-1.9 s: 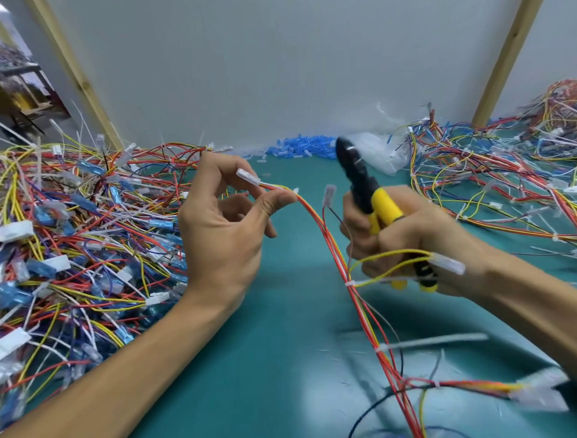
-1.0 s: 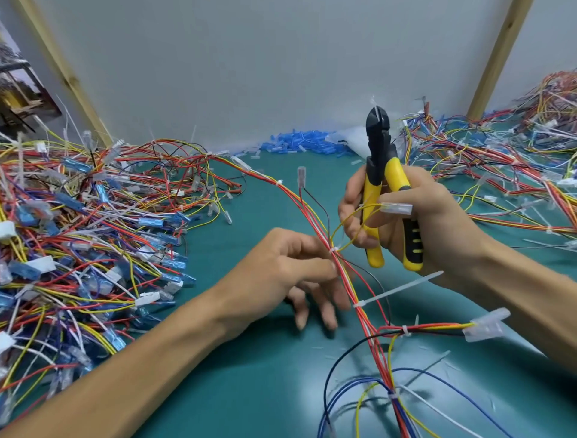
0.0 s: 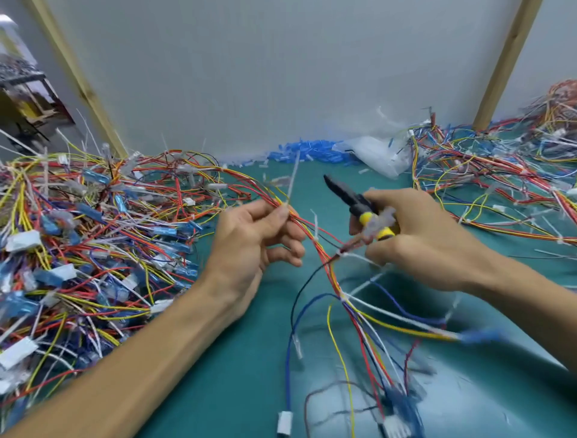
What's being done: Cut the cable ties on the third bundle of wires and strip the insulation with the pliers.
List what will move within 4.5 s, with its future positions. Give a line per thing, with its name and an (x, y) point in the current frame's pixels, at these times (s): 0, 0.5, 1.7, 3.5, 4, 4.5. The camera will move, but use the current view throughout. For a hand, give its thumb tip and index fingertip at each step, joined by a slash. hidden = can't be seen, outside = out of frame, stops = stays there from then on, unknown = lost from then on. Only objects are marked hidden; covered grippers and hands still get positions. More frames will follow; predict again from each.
yellow-handled cutting pliers: (365, 213) (353, 237) (353, 245) hidden (369, 215) (366, 235)
multicolored wire harness: (323, 253) (326, 256) (329, 262) (338, 264) (323, 250) (303, 235)
left hand: (285, 210)/(292, 224) (295, 221)/(299, 235) (300, 225)/(301, 241) (303, 225)/(311, 241) (291, 209)/(294, 226) (273, 194)/(281, 203)
right hand: (367, 254)/(366, 236) (345, 249)/(376, 253) (352, 268)/(352, 263) unknown

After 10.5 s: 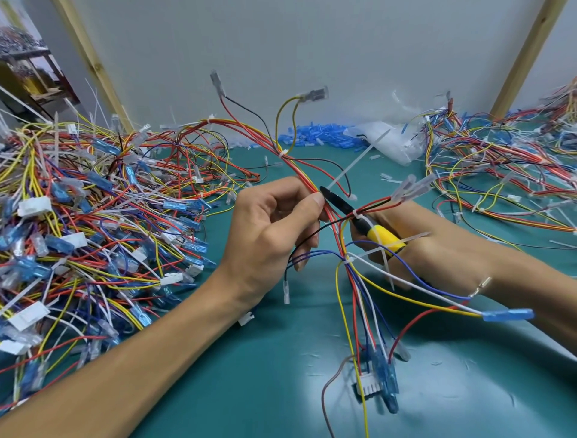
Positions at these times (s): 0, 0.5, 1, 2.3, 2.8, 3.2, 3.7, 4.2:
yellow-handled cutting pliers: hidden hidden (379, 220) (369, 242) (382, 233) (378, 235) (380, 239) (383, 240)
multicolored wire harness: (329, 210) (328, 212) (324, 211) (300, 235) (301, 233) (310, 240) (309, 249) (309, 254)
left hand: (317, 196)/(307, 228) (317, 197)/(305, 230) (313, 193)/(306, 227) (316, 208)/(330, 197) (306, 219)/(315, 212) (323, 218)/(333, 209) (325, 220)/(329, 216) (321, 217)/(327, 211)

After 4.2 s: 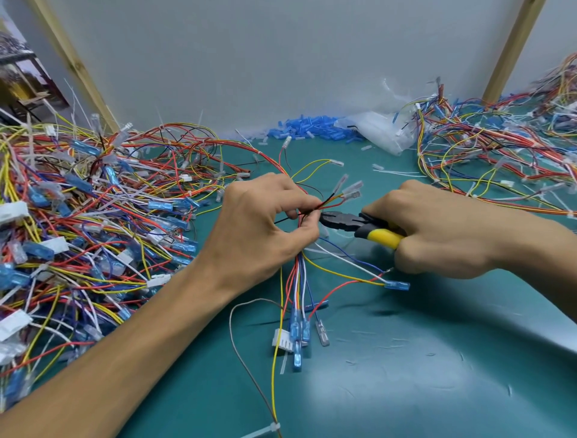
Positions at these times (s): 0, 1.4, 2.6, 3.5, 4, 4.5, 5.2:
yellow-handled cutting pliers: (373, 231) (369, 242) (372, 209) (360, 235) (361, 226) (362, 215) (371, 197)
multicolored wire harness: (299, 248) (298, 256) (266, 194) (286, 191) (296, 191) (308, 182) (311, 172)
left hand: (310, 210)/(316, 204) (304, 220)/(302, 232) (258, 172)/(263, 173) (289, 185)/(278, 159) (296, 185)/(283, 154) (306, 193)/(312, 193) (304, 184)/(305, 180)
right hand: (400, 247)/(405, 235) (369, 249)/(399, 244) (388, 240)/(397, 222) (337, 273)/(342, 283) unknown

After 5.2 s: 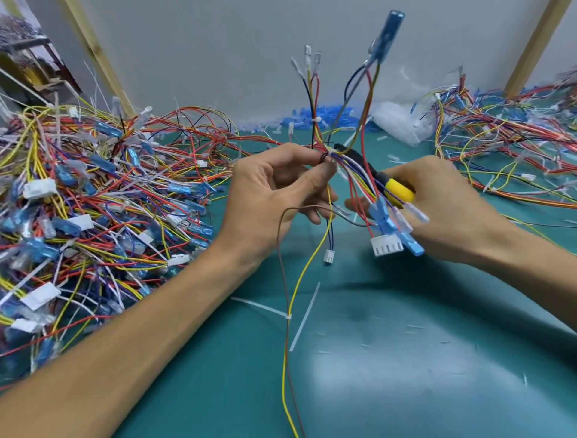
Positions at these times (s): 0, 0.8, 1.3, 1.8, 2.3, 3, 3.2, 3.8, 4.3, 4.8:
yellow-handled cutting pliers: (389, 185) (392, 186) (416, 158) (354, 263) (418, 150) (389, 180) (372, 194) (375, 192) (374, 198) (423, 145)
multicolored wire harness: (330, 158) (333, 156) (291, 152) (279, 155) (319, 180) (321, 177) (324, 180) (325, 178) (330, 181) (321, 178)
left hand: (323, 170)/(323, 167) (324, 172)/(325, 172) (296, 155)/(300, 155) (286, 150)/(284, 143) (276, 163)/(274, 147) (298, 160)/(306, 173) (305, 161)/(311, 165) (321, 160)/(319, 166) (327, 168)/(320, 176) (292, 179)/(284, 181)
right hand: (354, 201)/(389, 213) (357, 205)/(409, 213) (383, 171)/(412, 189) (317, 308)/(298, 295) (365, 176)/(383, 186) (352, 188)/(371, 181) (345, 199)/(374, 211) (351, 193)/(381, 207) (350, 199)/(376, 223) (385, 143)/(408, 168)

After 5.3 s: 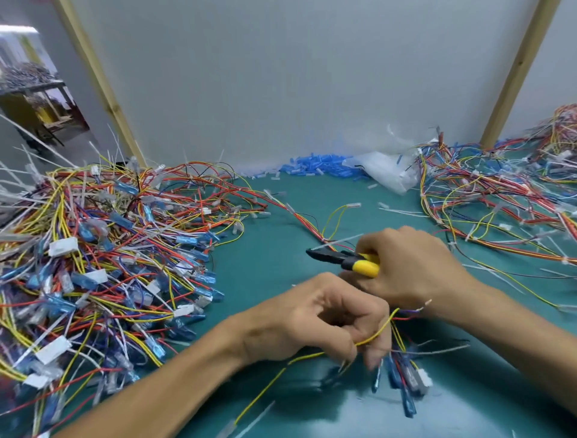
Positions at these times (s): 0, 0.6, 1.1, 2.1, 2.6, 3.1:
yellow-handled cutting pliers: (356, 263) (413, 193) (483, 161) (573, 115) outside (387, 270)
multicolored wire harness: (347, 262) (394, 218) (436, 168) (533, 97) outside outside
left hand: (352, 354)/(343, 344) (353, 267)/(353, 248) (340, 254)/(341, 254) (359, 275)/(367, 297) (355, 273)/(358, 270) (324, 261)/(334, 257)
right hand: (336, 274)/(368, 265) (384, 201)/(394, 216) (444, 160)/(445, 175) (517, 103)/(523, 111) outside (362, 288)/(382, 270)

